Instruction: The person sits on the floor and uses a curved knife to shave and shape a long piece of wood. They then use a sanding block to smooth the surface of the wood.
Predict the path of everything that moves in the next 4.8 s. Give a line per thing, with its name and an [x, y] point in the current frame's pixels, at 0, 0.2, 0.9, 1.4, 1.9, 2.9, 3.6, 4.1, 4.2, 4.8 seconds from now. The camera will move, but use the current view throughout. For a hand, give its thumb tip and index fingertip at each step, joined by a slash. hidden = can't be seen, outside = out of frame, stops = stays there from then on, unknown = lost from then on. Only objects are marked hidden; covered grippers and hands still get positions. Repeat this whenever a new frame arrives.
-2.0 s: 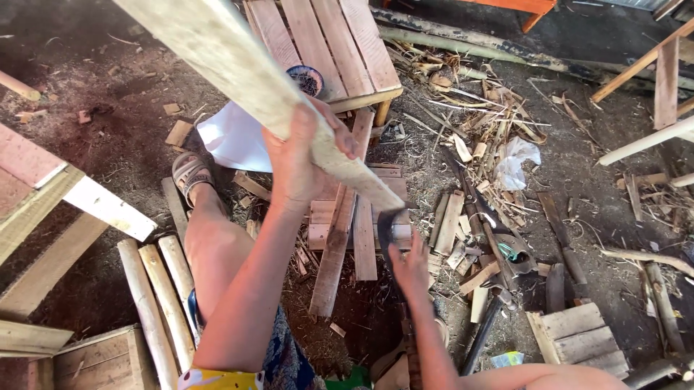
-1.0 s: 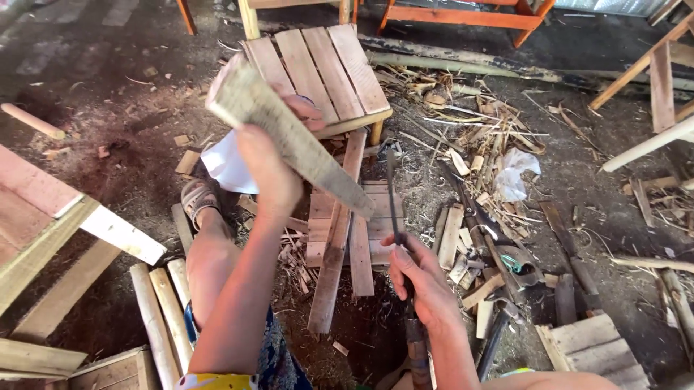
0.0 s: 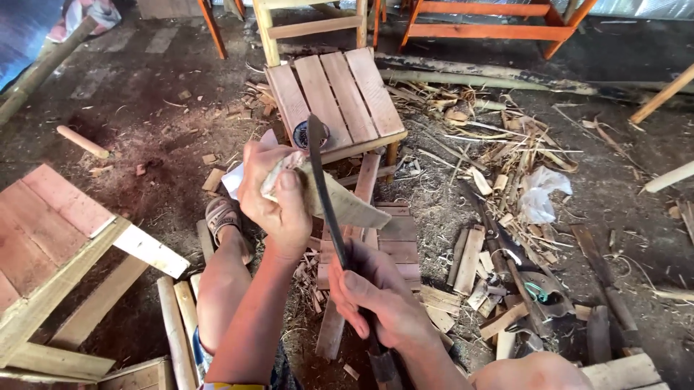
long pale wooden plank: [334, 200] [330, 199] [322, 201] [314, 199] [312, 201] [301, 199] [297, 196] [325, 182] [332, 185] [337, 184]
curved knife with long handle: [360, 301] [355, 292] [359, 281] [357, 287] [349, 289] [364, 286] [382, 283] [396, 284] [396, 282] [389, 284]
left hand: [287, 169]/[298, 165] [277, 177]/[287, 170] [264, 181]/[274, 172] [255, 180]/[269, 167] [252, 179]/[264, 170] [235, 175]/[256, 164] [219, 170]/[249, 157] [288, 166]/[307, 163] [296, 170]/[316, 161] [308, 180]/[330, 167]
right hand: [342, 279]/[339, 291] [341, 273]/[338, 284] [339, 260]/[332, 267] [339, 272]/[337, 283] [340, 278]/[335, 286] [346, 258]/[336, 255] [365, 246]/[368, 258] [393, 240]/[372, 220] [391, 240]/[370, 219] [383, 238]/[370, 214]

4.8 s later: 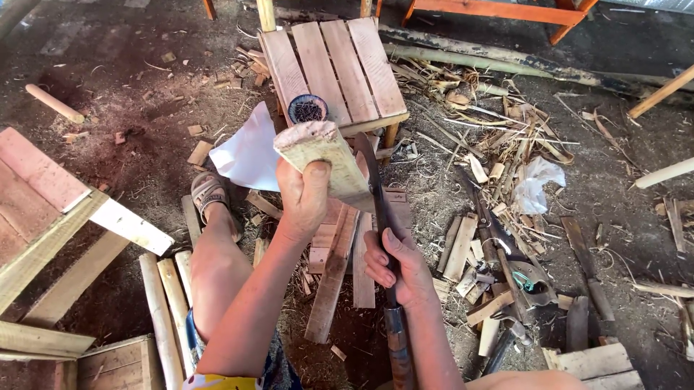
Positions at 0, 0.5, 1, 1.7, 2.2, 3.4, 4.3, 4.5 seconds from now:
long pale wooden plank: [340, 168] [334, 157] [316, 135] [224, 148] [211, 153] [205, 183] [217, 184] [226, 162]
curved knife with long handle: [390, 276] [407, 283] [396, 301] [397, 300] [394, 305] [383, 312] [397, 312] [395, 317]
left hand: [309, 163]/[333, 148] [319, 147]/[332, 145] [348, 160]/[366, 165] [192, 154]/[249, 138] [187, 169]/[236, 141] [185, 201]/[253, 182] [197, 204]/[256, 171] [188, 167]/[222, 125]
right hand: [386, 228]/[373, 202] [403, 227]/[392, 220] [384, 247]/[390, 200] [387, 248]/[397, 205] [375, 258]/[398, 204] [366, 273]/[372, 226] [382, 265]/[400, 215] [379, 275]/[397, 214]

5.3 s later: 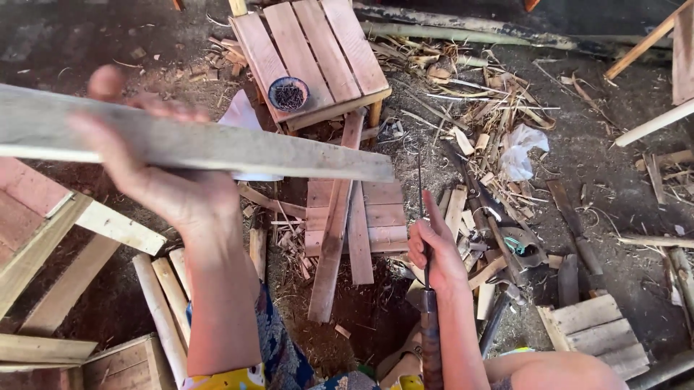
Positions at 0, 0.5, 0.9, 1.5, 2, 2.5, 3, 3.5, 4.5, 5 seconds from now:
long pale wooden plank: [201, 146] [243, 147] [273, 158] [273, 159] [271, 162] [244, 156] [237, 162] [229, 158] [211, 161] [200, 167]
curved knife with long handle: [427, 275] [406, 283] [398, 282] [388, 293] [393, 291] [383, 286] [400, 285] [396, 280] [411, 276] [414, 274]
left hand: [89, 121]/[113, 76] [224, 119]/[253, 134] [240, 131]/[277, 139] [234, 138]/[274, 143] [230, 135]/[269, 142] [201, 137]/[244, 142] [160, 145]/[212, 147] [172, 142]/[221, 145] [131, 144]/[189, 144] [101, 157]/[167, 152]
right hand: [418, 223]/[423, 190] [385, 239]/[380, 242] [375, 237]/[368, 241] [360, 251]/[356, 256] [365, 246]/[362, 250] [353, 239]/[349, 245] [376, 233]/[372, 243] [365, 245]/[363, 231] [384, 230]/[386, 229] [390, 230]/[389, 219]

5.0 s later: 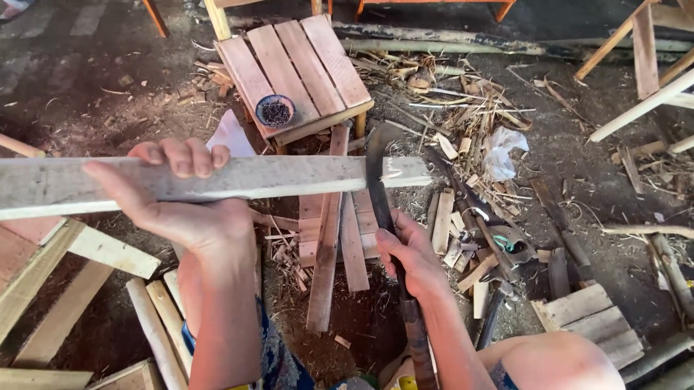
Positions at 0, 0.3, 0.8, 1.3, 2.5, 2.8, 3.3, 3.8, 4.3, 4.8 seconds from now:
long pale wooden plank: [190, 181] [198, 182] [211, 178] [223, 175] [207, 174] [217, 178] [217, 179] [239, 196] [207, 181] [200, 180]
curved knife with long handle: [400, 275] [389, 280] [406, 273] [417, 270] [458, 266] [422, 275] [417, 276] [422, 265] [439, 265] [447, 276]
left hand: [98, 175]/[159, 169] [120, 174]/[176, 170] [133, 162]/[188, 168] [157, 157]/[205, 162] [68, 178]/[126, 168] [89, 169]/[150, 173] [106, 168]/[164, 169] [200, 181]/[238, 177] [93, 169]/[151, 173] [57, 171]/[122, 171]
right hand: [374, 234]/[373, 224] [356, 247]/[359, 240] [384, 231]/[386, 235] [406, 223]/[401, 225] [454, 212]/[449, 215] [408, 231]/[405, 191] [400, 228]/[422, 188] [408, 217]/[418, 188] [433, 216]/[457, 191] [456, 223]/[431, 191]

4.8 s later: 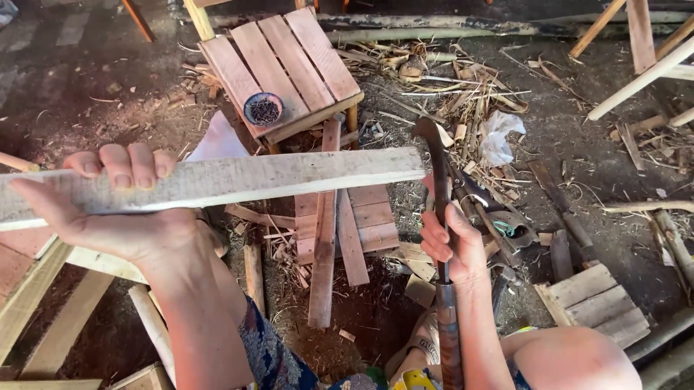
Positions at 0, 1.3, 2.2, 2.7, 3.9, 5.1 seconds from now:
long pale wooden plank: [179, 186] [204, 181] [197, 185] [204, 180] [195, 187] [199, 197]
curved knife with long handle: [444, 265] [402, 265] [369, 275] [365, 277] [392, 265] [415, 262]
left hand: [24, 188]/[96, 183] [178, 164]/[218, 166] [187, 162]/[224, 168] [189, 160]/[224, 165] [194, 158]/[226, 169] [183, 181]/[213, 172]
right hand: [450, 212]/[424, 180] [380, 216]/[372, 218] [343, 236]/[336, 228] [341, 243]/[333, 232] [375, 210]/[370, 219] [399, 211]/[402, 176]

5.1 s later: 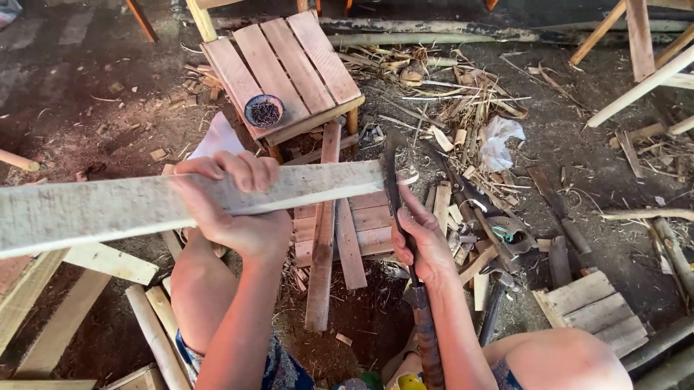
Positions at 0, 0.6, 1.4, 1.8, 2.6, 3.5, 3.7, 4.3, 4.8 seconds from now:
long pale wooden plank: [195, 199] [190, 199] [198, 198] [191, 199] [198, 201] [213, 204] [217, 211] [222, 222] [206, 214]
curved knife with long handle: [412, 266] [406, 271] [400, 278] [401, 278] [398, 280] [407, 277] [411, 275] [419, 275] [429, 274]
left hand: [180, 184]/[210, 174] [157, 184]/[200, 182] [171, 179]/[216, 180] [167, 178]/[210, 181] [172, 196]/[226, 186] [207, 194]/[246, 192] [223, 201]/[258, 197] [219, 212]/[262, 210] [173, 206]/[221, 201]
right hand: [397, 216]/[400, 181] [395, 229]/[392, 184] [382, 234]/[407, 189] [381, 236]/[392, 187] [384, 240]/[402, 188] [392, 232]/[405, 189] [396, 227]/[402, 193] [413, 222]/[411, 185] [423, 220]/[420, 194]

